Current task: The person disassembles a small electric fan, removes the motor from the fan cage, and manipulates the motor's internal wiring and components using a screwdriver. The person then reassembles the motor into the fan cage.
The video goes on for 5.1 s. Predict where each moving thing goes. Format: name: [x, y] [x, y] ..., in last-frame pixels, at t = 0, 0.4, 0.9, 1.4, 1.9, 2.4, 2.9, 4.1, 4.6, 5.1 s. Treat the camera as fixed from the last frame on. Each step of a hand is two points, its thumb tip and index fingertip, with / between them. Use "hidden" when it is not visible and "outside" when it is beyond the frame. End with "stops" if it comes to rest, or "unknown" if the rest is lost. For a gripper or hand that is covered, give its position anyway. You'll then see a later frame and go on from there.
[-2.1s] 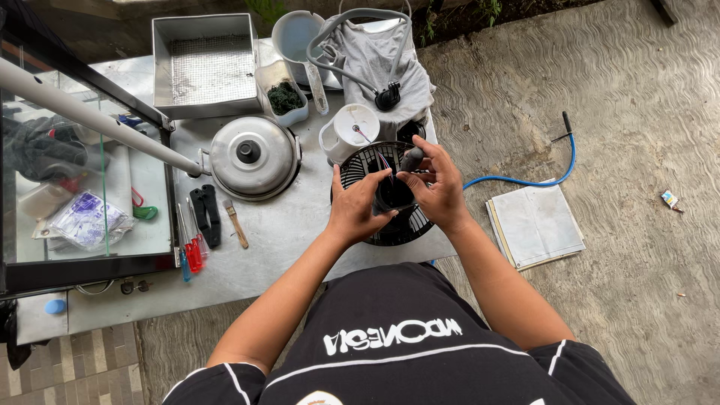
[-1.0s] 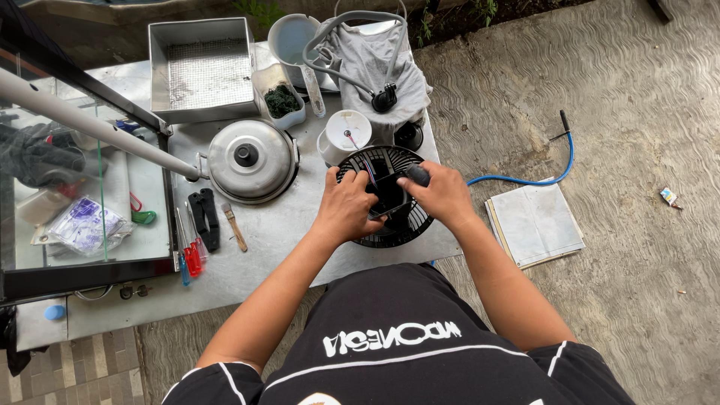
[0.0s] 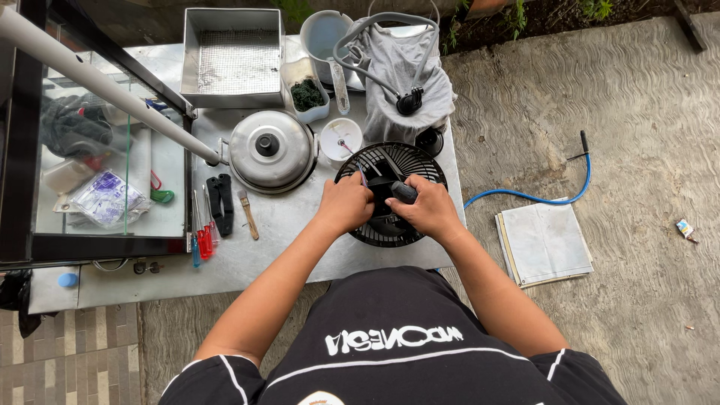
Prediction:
screwdriver with dark handle: [401, 194] [401, 186] [402, 183] [403, 185] [402, 185] [402, 187] [401, 188] [400, 190] [398, 190] [451, 179]
left hand: [368, 204]/[371, 206] [372, 202]/[363, 203] [377, 193]/[374, 196] [381, 191]/[378, 196] [380, 191]/[379, 196] [381, 191]/[378, 195] [380, 193]/[376, 197] [377, 192]/[374, 198] [370, 206]/[371, 203] [364, 203]/[370, 199]
right hand: [389, 203]/[405, 196] [393, 194]/[400, 184] [395, 194]/[397, 186] [395, 195]/[394, 188] [395, 196]/[396, 186] [396, 198]/[396, 186] [395, 198]/[395, 186] [394, 200]/[392, 184] [391, 200]/[390, 176] [460, 155]/[449, 156]

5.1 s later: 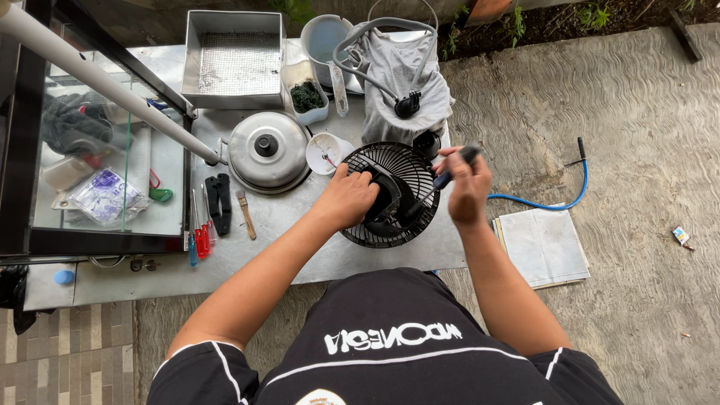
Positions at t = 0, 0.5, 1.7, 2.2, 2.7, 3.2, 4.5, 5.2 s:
black fan cage with motor housing: [387, 195] [384, 193] [387, 195] [393, 202] [310, 229] stops
screwdriver with dark handle: [446, 177] [415, 181] [425, 175] [433, 159] [401, 158] [360, 175] [73, 175] [43, 168]
small metal screw: hidden hidden hidden [377, 190] [344, 217] [292, 235] hidden hidden
left hand: [360, 202]/[366, 197] [363, 200]/[367, 197] [362, 198]/[370, 196] [383, 204]/[377, 178] [347, 221]/[344, 219] [294, 238]/[293, 233] outside outside
right hand: [454, 152]/[444, 154] [419, 174]/[417, 163] [454, 159]/[440, 151] [470, 135]/[448, 130] [435, 123]/[408, 125] [336, 189]/[344, 184] [54, 193]/[50, 187] [30, 183]/[30, 171]

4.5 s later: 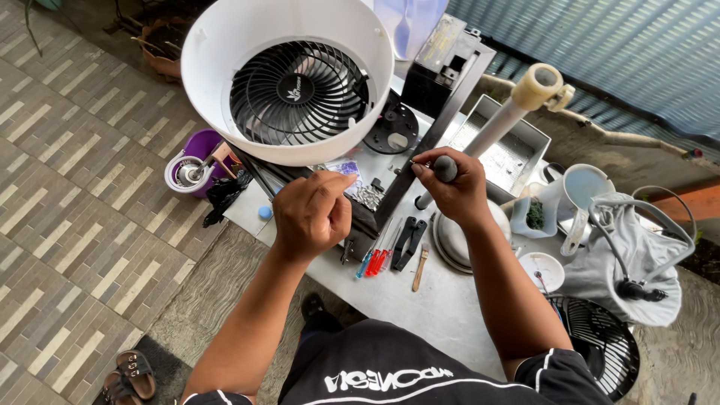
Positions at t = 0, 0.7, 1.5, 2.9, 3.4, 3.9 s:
black fan cage with motor housing: [587, 347] [587, 347] [587, 347] [590, 320] [601, 341] [589, 331]
screwdriver with dark handle: [444, 170] [437, 153] [430, 159] [665, 353] [659, 364] [638, 364]
left hand: [335, 186]/[350, 173] [340, 191]/[351, 182] [346, 188]/[362, 180] [555, 309]/[567, 289] [565, 349]/[608, 327] [560, 347]/[610, 331]
right hand: [416, 168]/[418, 162] [413, 152]/[420, 145] [408, 158]/[414, 156] [695, 348]/[673, 329] [639, 356]/[660, 343] [616, 354]/[651, 348]

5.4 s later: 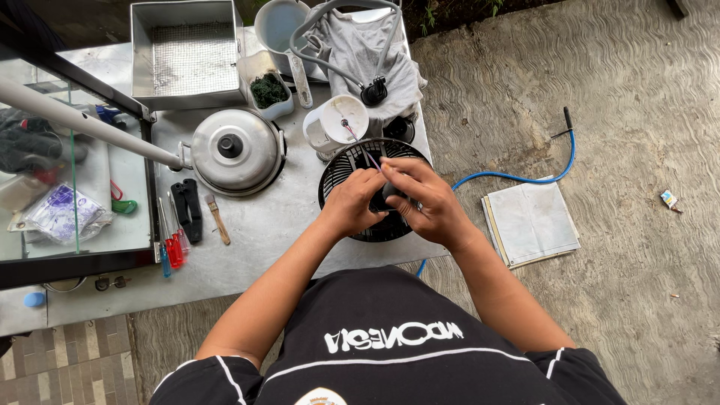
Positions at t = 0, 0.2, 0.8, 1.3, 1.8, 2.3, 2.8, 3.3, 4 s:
screwdriver with dark handle: [391, 194] [397, 192] [403, 190] [400, 188] [399, 191] [402, 184] [406, 195] [412, 193] [413, 194]
right hand: [393, 202]/[387, 173] [394, 198]/[395, 169] [395, 198]/[400, 177] [411, 192]/[404, 177] [396, 196]/[399, 180] [412, 187]/[408, 170] [393, 206]/[398, 180] [396, 201]/[403, 174] [394, 201]/[398, 170]

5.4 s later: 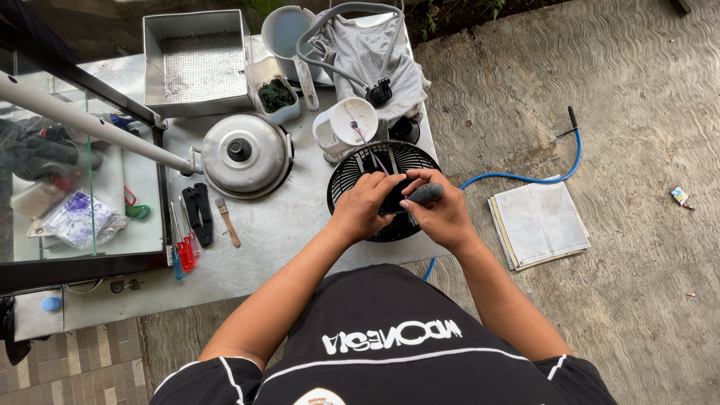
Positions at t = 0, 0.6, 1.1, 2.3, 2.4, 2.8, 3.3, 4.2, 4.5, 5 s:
screwdriver with dark handle: [423, 195] [423, 193] [433, 191] [415, 181] stops
left hand: [392, 217]/[403, 175] [391, 216]/[404, 175] [391, 218]/[403, 175] [389, 200]/[383, 201] [388, 198]/[382, 200] [386, 194]/[389, 192] [385, 192]/[383, 194] [388, 192]/[389, 191] stops
right hand: [403, 202]/[409, 174] [402, 199]/[409, 174] [413, 193]/[420, 173] [401, 189]/[402, 183] [400, 188]/[400, 180] stops

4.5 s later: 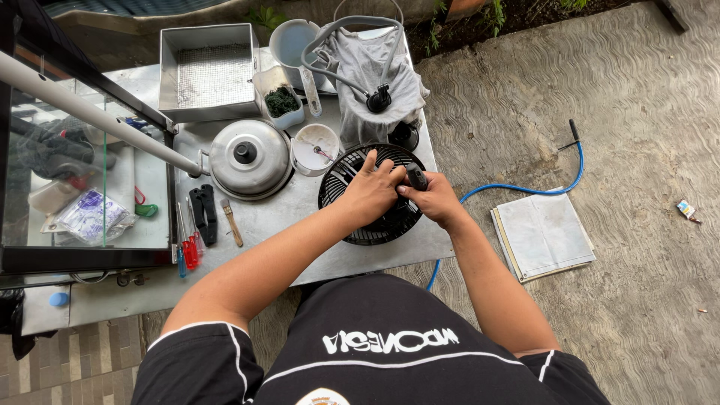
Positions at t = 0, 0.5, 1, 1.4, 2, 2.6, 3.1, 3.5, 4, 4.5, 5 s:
black fan cage with motor housing: [374, 195] [374, 194] [379, 189] [288, 208] [288, 208] [288, 208] [288, 208] [288, 208] [288, 208] [288, 208] [332, 186]
screwdriver with dark handle: [415, 178] [414, 178] [414, 177] [410, 167] [334, 203] [176, 211] [95, 216] [136, 205] [249, 212] [263, 220] [265, 229]
small metal screw: hidden hidden hidden [362, 188] [312, 192] hidden hidden hidden hidden hidden hidden
left hand: [388, 194]/[390, 194] [389, 195]/[393, 193] [375, 196]/[373, 192] [360, 189]/[358, 186] [309, 199]/[314, 198] [86, 264]/[77, 250] [32, 280]/[24, 265] [35, 288]/[23, 270] [269, 238]/[251, 209] [275, 228]/[263, 218] [362, 195]/[342, 163]
right hand: [400, 189]/[397, 184] [400, 189]/[396, 184] [397, 188]/[396, 181] [389, 167]/[394, 153] [336, 200]/[316, 191] [182, 205]/[185, 199] [109, 208]/[112, 205] [148, 201]/[151, 198] [257, 200]/[262, 206] [305, 197]/[300, 191] [380, 159]/[391, 149]

